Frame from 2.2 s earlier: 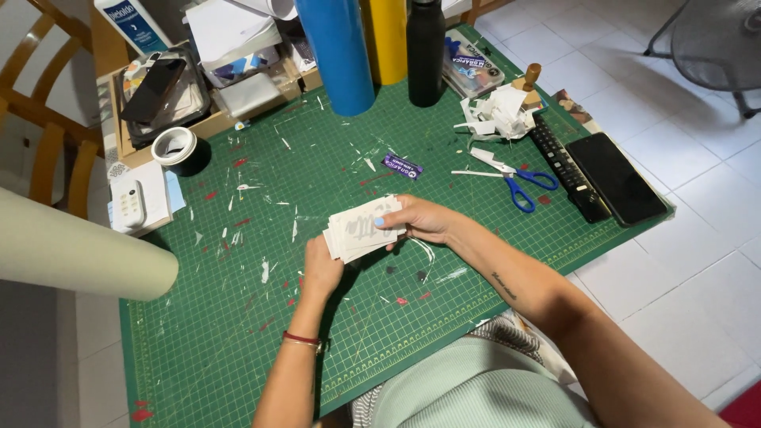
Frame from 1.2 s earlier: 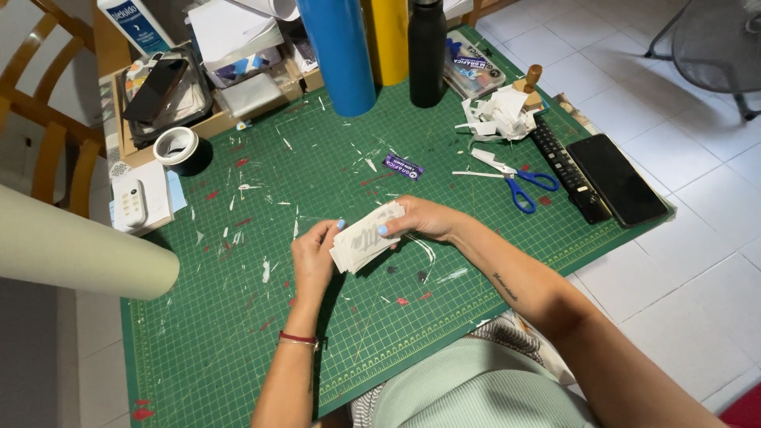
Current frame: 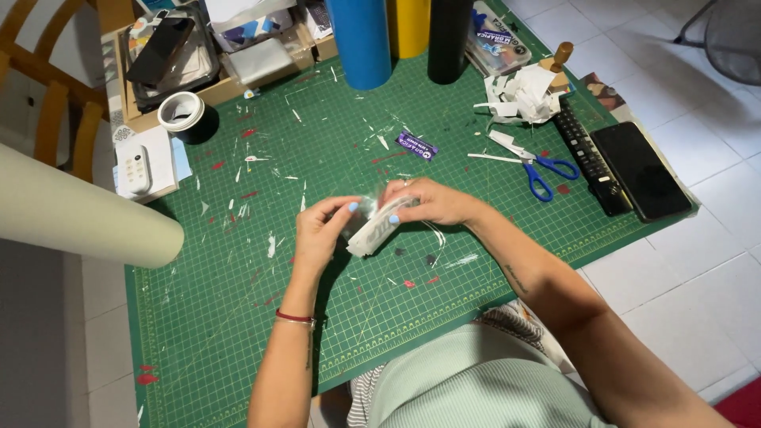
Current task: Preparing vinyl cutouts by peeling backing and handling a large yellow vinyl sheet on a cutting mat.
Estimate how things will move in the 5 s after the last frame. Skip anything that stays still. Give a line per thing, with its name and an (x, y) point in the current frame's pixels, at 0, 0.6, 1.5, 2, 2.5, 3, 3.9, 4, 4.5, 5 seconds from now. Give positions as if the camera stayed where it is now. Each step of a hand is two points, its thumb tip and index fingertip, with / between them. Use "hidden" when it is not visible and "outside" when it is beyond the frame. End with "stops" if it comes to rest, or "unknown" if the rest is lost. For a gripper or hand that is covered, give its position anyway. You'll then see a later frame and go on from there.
stack of white vinyl cutouts: (378, 227) (378, 230) (415, 149) (409, 155) (388, 238) (388, 191) (385, 218) (397, 198) (410, 161) (395, 162)
clear plastic bag: (363, 212) (357, 223) (377, 171) (326, 174) (359, 231) (361, 165) (349, 203) (343, 207) (367, 203) (357, 224)
left hand: (356, 206)/(362, 200) (348, 201)/(351, 207) (346, 205)/(353, 192) (302, 192)/(306, 195) (361, 237)/(357, 239) (338, 184)/(351, 164) (341, 185)/(343, 178) (342, 186)/(343, 178) (364, 198)/(363, 179) (358, 199)/(360, 183)
right hand: (390, 225)/(378, 219) (391, 225)/(378, 219) (424, 147)/(423, 139) (417, 158)/(414, 150) (399, 230)/(379, 214) (401, 191)/(391, 177) (397, 217)/(382, 208) (409, 197)/(393, 188) (419, 159)/(412, 147) (405, 163)/(395, 155)

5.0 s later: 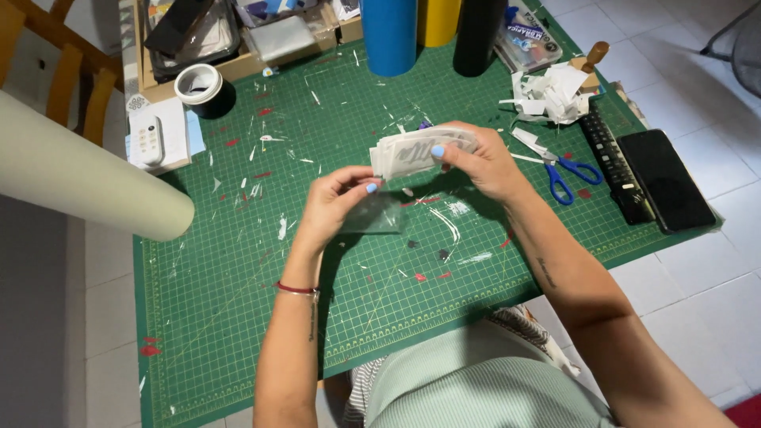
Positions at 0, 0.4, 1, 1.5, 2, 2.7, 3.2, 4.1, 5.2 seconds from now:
stack of white vinyl cutouts: (420, 151) (385, 235) (397, 199) (416, 198) (396, 210) (396, 208) (390, 213) (397, 210) (405, 222)
clear plastic bag: (373, 212) (372, 206) (375, 185) (373, 197) (376, 198) (371, 198) (372, 197) (371, 211) (372, 219)
left hand: (376, 186)/(380, 169) (366, 177)/(373, 168) (364, 182)/(380, 180) (372, 182)/(377, 175) (379, 184)/(382, 175) (367, 175)/(381, 174) (364, 173)/(383, 167) (366, 200)/(392, 181) (370, 197)/(372, 202)
right hand: (430, 152)/(420, 143) (399, 230)/(389, 219) (413, 199)/(400, 193) (429, 197)/(412, 194) (415, 208)/(397, 205) (412, 207)/(396, 202) (407, 209)/(390, 204) (410, 209)/(391, 201) (418, 220)/(401, 215)

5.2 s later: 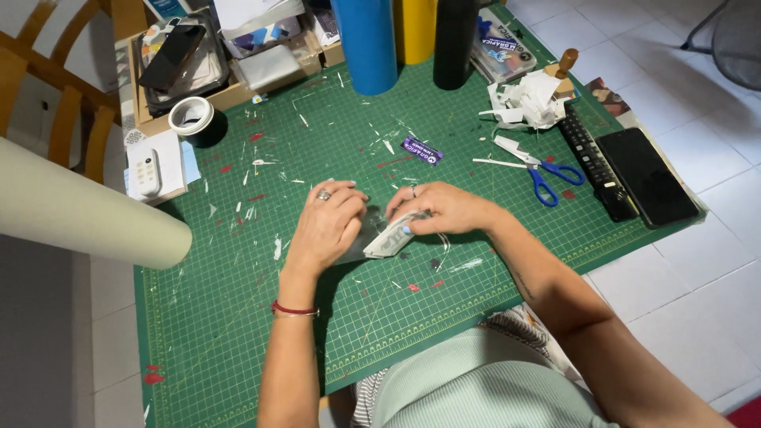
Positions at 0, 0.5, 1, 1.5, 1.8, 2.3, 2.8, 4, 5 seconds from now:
stack of white vinyl cutouts: (394, 235) (392, 228) (416, 187) (401, 169) (397, 181) (393, 200) (392, 206) (398, 204) (396, 210)
clear plastic bag: (361, 234) (361, 232) (357, 226) (374, 221) (365, 224) (364, 226) stops
left hand: (359, 213)/(360, 218) (350, 209)/(352, 212) (339, 201)/(353, 197) (349, 201)/(365, 198) (346, 201)/(363, 198) (349, 204)/(366, 202) (346, 207)/(366, 205) (363, 207)/(372, 193) (366, 203)/(379, 190)
right hand: (406, 232)/(389, 229) (407, 227)/(392, 224) (430, 187)/(415, 178) (413, 166)/(402, 153) (411, 177)/(398, 167) (407, 193)/(393, 187) (410, 197)/(394, 191) (409, 202)/(398, 189) (405, 211)/(391, 199)

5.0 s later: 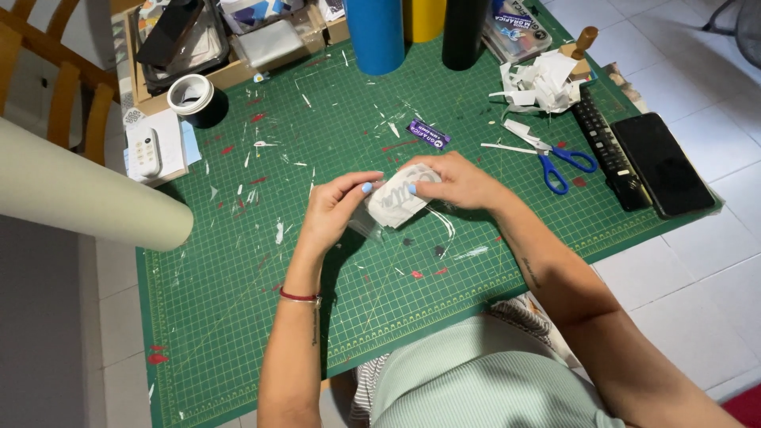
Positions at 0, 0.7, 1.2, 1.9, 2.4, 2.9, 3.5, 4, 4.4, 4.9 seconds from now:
stack of white vinyl cutouts: (401, 195) (403, 192) (406, 188) (405, 183) (405, 187) (405, 187) (401, 189) (401, 180) (390, 178) (361, 183)
clear plastic bag: (367, 216) (367, 218) (370, 218) (369, 218) (372, 218) (369, 220) (372, 216) (385, 201) (384, 185) (360, 181)
left hand: (370, 187)/(384, 174) (362, 186)/(376, 170) (375, 196)/(380, 166) (366, 193)/(379, 171) (378, 192)/(380, 180) (372, 188)/(376, 182) (377, 198)/(382, 175) (379, 192)/(383, 171) (376, 184)/(381, 175) (349, 165)/(353, 143)
right hand: (410, 195)/(396, 183) (414, 191)/(401, 178) (413, 186)/(402, 174) (416, 182)/(404, 169) (413, 185)/(400, 173) (415, 184)/(401, 171) (413, 187)/(399, 174) (405, 183)/(399, 174) (401, 175)/(394, 157) (370, 164)/(366, 152)

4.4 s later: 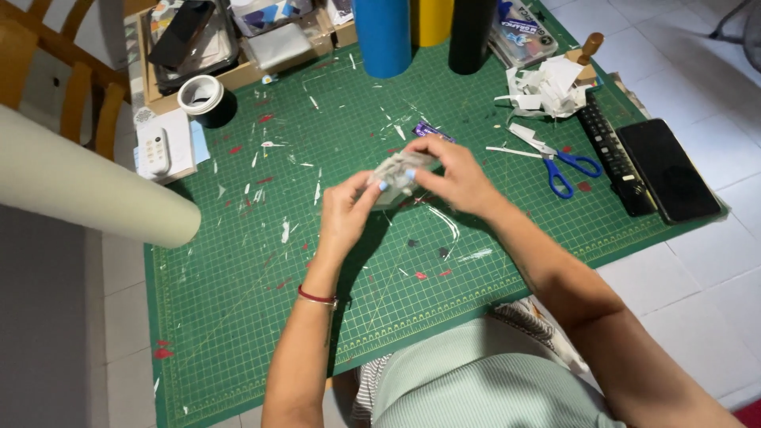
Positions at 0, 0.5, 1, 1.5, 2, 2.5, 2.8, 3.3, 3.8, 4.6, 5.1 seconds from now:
stack of white vinyl cutouts: (400, 178) (371, 187) (346, 181) (378, 178) (372, 179) (382, 191) (383, 191) (398, 198) stops
clear plastic bag: (394, 184) (371, 179) (338, 160) (364, 153) (379, 189) (386, 199) (386, 200) (401, 237) stops
purple logo sticker: (432, 132) hidden hidden hidden hidden hidden hidden (427, 132) (397, 151) (389, 142) (390, 141)
left hand: (384, 185)/(389, 176) (358, 165)/(363, 144) (314, 127)/(329, 110) (345, 144)/(355, 136) (374, 218)/(382, 212) (375, 225)/(380, 207) (371, 227)/(357, 187) (369, 201)/(367, 185) (386, 151)/(387, 142) (382, 157)/(384, 144) (388, 160)/(385, 141)
right hand: (409, 177)/(402, 159) (379, 165)/(375, 153) (360, 135)/(363, 120) (365, 112)/(347, 88) (417, 197)/(407, 191) (410, 204)/(416, 201) (407, 196)/(421, 193) (428, 140)/(438, 126) (390, 153)/(393, 153) (393, 151)/(389, 141) (392, 150)/(389, 143)

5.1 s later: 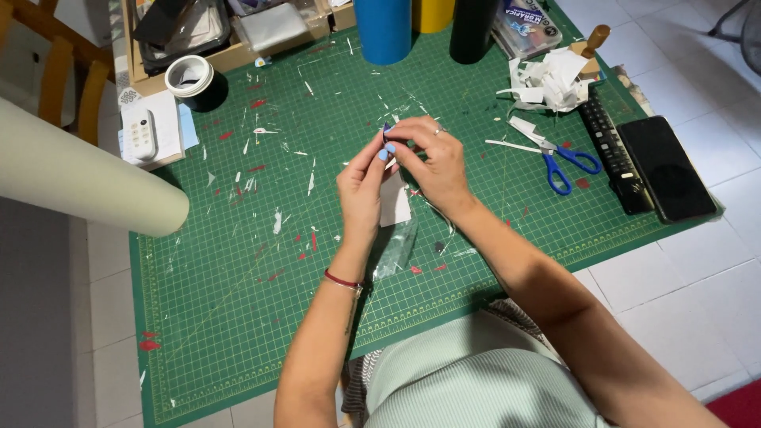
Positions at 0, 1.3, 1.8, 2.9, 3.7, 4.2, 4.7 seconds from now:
purple logo sticker: (386, 134) (395, 131) (396, 130) (388, 141) (398, 164) (469, 119) (636, 200)
white sticker backing paper: hidden hidden hidden hidden (379, 146) (367, 143) (461, 122)
left hand: (384, 154)/(381, 134) (393, 159)/(388, 132) (393, 158)/(388, 130) (386, 154)/(383, 135) (368, 150)/(375, 147) (344, 149)/(350, 151) (436, 115)/(439, 115)
right hand: (388, 144)/(385, 136) (391, 140)/(393, 131) (394, 140)/(394, 132) (390, 144)/(389, 144) (394, 142)/(395, 142) (497, 110)/(491, 112) (674, 199)/(660, 199)

